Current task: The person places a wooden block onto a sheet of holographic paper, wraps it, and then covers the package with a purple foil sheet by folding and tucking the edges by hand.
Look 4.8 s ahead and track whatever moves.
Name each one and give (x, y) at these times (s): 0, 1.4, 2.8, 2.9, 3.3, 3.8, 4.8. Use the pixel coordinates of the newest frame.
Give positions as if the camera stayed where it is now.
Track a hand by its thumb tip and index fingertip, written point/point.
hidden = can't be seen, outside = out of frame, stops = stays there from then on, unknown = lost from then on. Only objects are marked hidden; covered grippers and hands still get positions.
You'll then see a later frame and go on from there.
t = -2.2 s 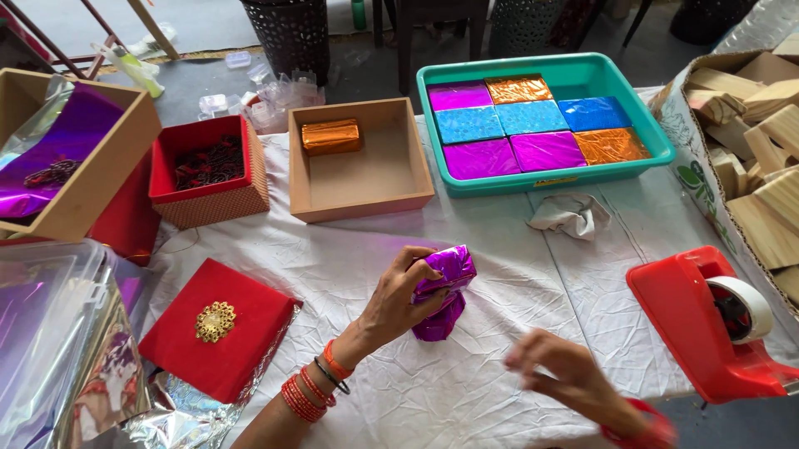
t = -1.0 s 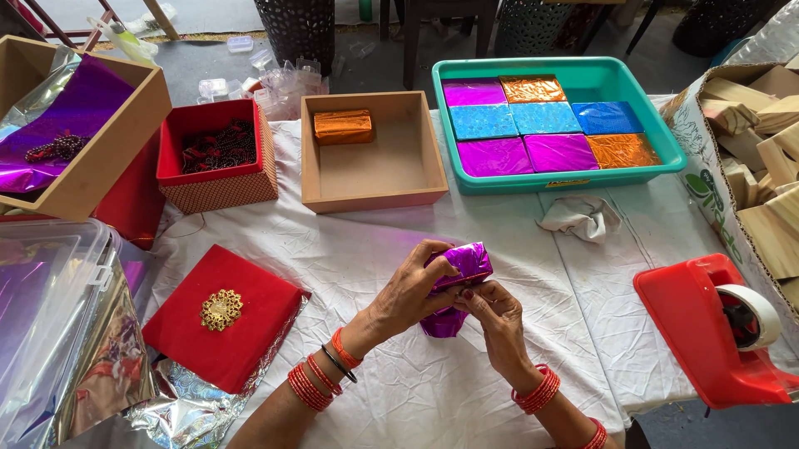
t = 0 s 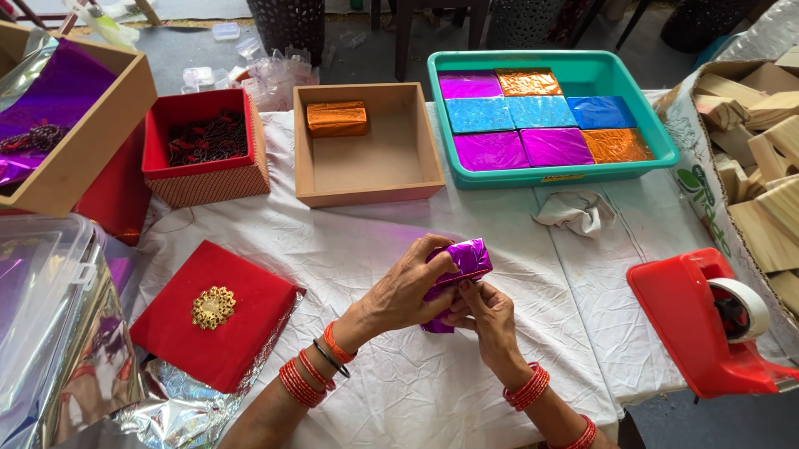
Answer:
purple foil-wrapped block: (454, 279) (473, 287) (450, 250) (451, 250) (457, 265) (456, 270) (457, 293)
left hand: (452, 294)/(457, 261) (474, 296)/(478, 229) (435, 288)/(421, 249) (437, 289)/(422, 248) (444, 286)/(426, 239) (450, 284)/(429, 230) (419, 249)/(426, 222)
right hand: (468, 285)/(459, 292) (493, 298)/(498, 283) (460, 281)/(460, 242) (460, 284)/(459, 246) (461, 283)/(459, 236) (478, 274)/(471, 215) (473, 289)/(460, 245)

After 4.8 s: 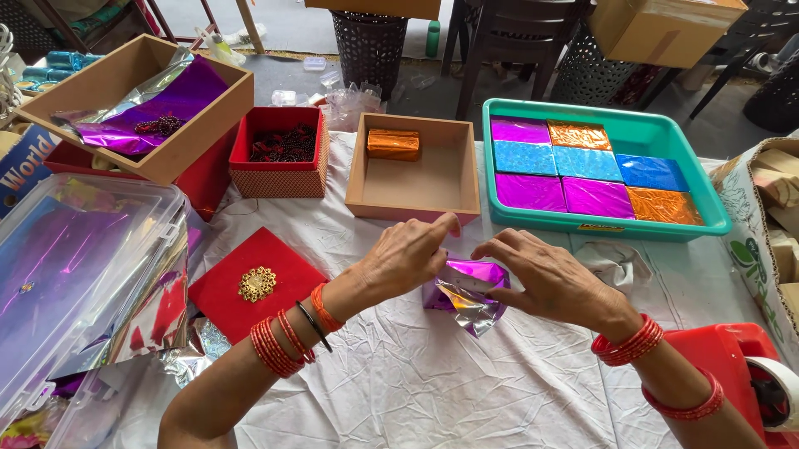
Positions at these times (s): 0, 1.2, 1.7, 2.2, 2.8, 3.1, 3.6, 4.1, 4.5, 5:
purple foil-wrapped block: (467, 291) (460, 281) (471, 277) (466, 274) (467, 269) (468, 268) (470, 265) (468, 263) (468, 265) (473, 270)
left hand: (441, 251)/(451, 229) (450, 258)/(447, 246) (471, 298)/(464, 249) (441, 237)/(435, 209) (414, 255)/(444, 230) (431, 284)/(445, 235) (457, 283)/(428, 232) (443, 288)/(421, 228) (464, 273)/(433, 229) (470, 265)/(444, 234)
right hand: (483, 294)/(478, 253) (494, 292)/(493, 270) (501, 280)/(504, 269) (468, 350)/(463, 331) (445, 322)/(454, 280) (444, 316)/(451, 275) (443, 305)/(449, 266) (443, 308)/(448, 262) (481, 291)/(457, 243) (513, 273)/(543, 235)

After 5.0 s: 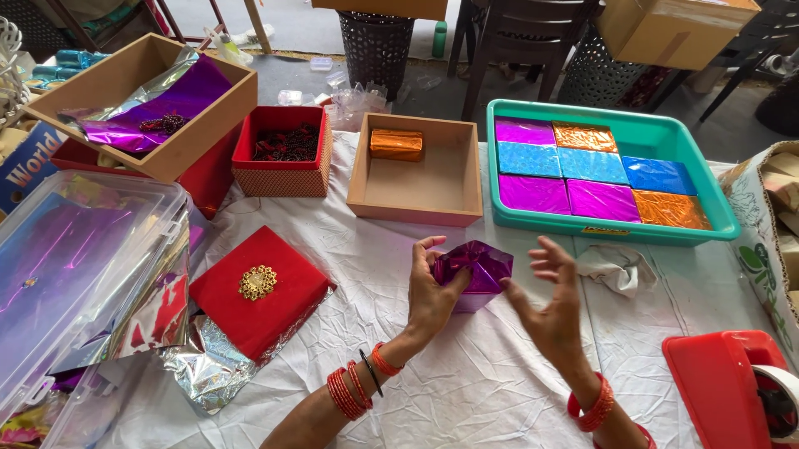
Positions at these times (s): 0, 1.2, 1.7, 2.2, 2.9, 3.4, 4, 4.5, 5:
left hand: (470, 270)/(444, 239) (472, 265)/(446, 239) (472, 265)/(450, 241) (467, 259)/(454, 243) (452, 284)/(420, 247) (446, 271)/(433, 250) (442, 280)/(421, 251) (446, 271)/(442, 252) (455, 274)/(450, 258)
right hand: (514, 279)/(544, 240) (484, 275)/(520, 235) (484, 275)/(507, 243) (479, 287)/(499, 263) (468, 305)/(465, 279) (464, 304)/(464, 278) (462, 301)/(463, 274) (451, 300)/(450, 268) (449, 305)/(465, 273)

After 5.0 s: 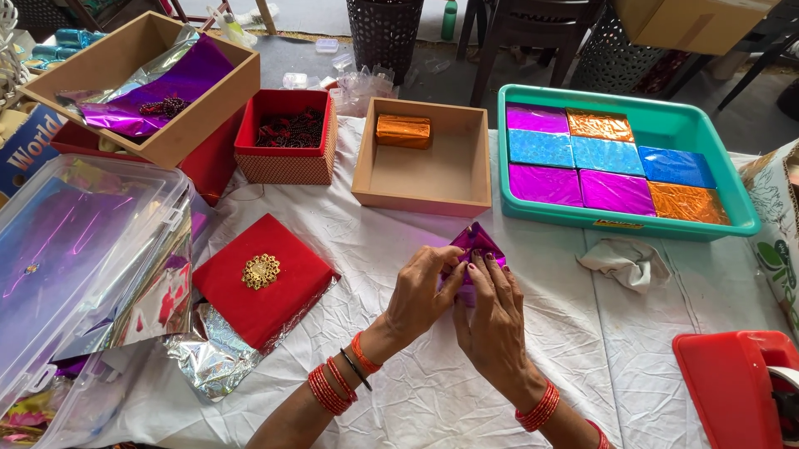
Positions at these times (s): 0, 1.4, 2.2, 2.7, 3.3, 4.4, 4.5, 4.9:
purple foil-wrapped block: (474, 262) (469, 270) (474, 274) (474, 272) (475, 267) (469, 276) stops
left hand: (463, 268)/(458, 252) (459, 284)/(471, 273) (449, 272)/(471, 254) (452, 273)/(468, 257) (451, 266)/(465, 257) (467, 292)/(465, 265) (467, 292)/(465, 266) (465, 293)/(462, 276)
right hand: (455, 298)/(473, 267) (480, 311)/(496, 255) (480, 304)/(484, 266) (483, 247)/(475, 218) (497, 226)/(496, 217) (481, 264)/(474, 254) (482, 268)/(475, 256) (478, 270)/(474, 260)

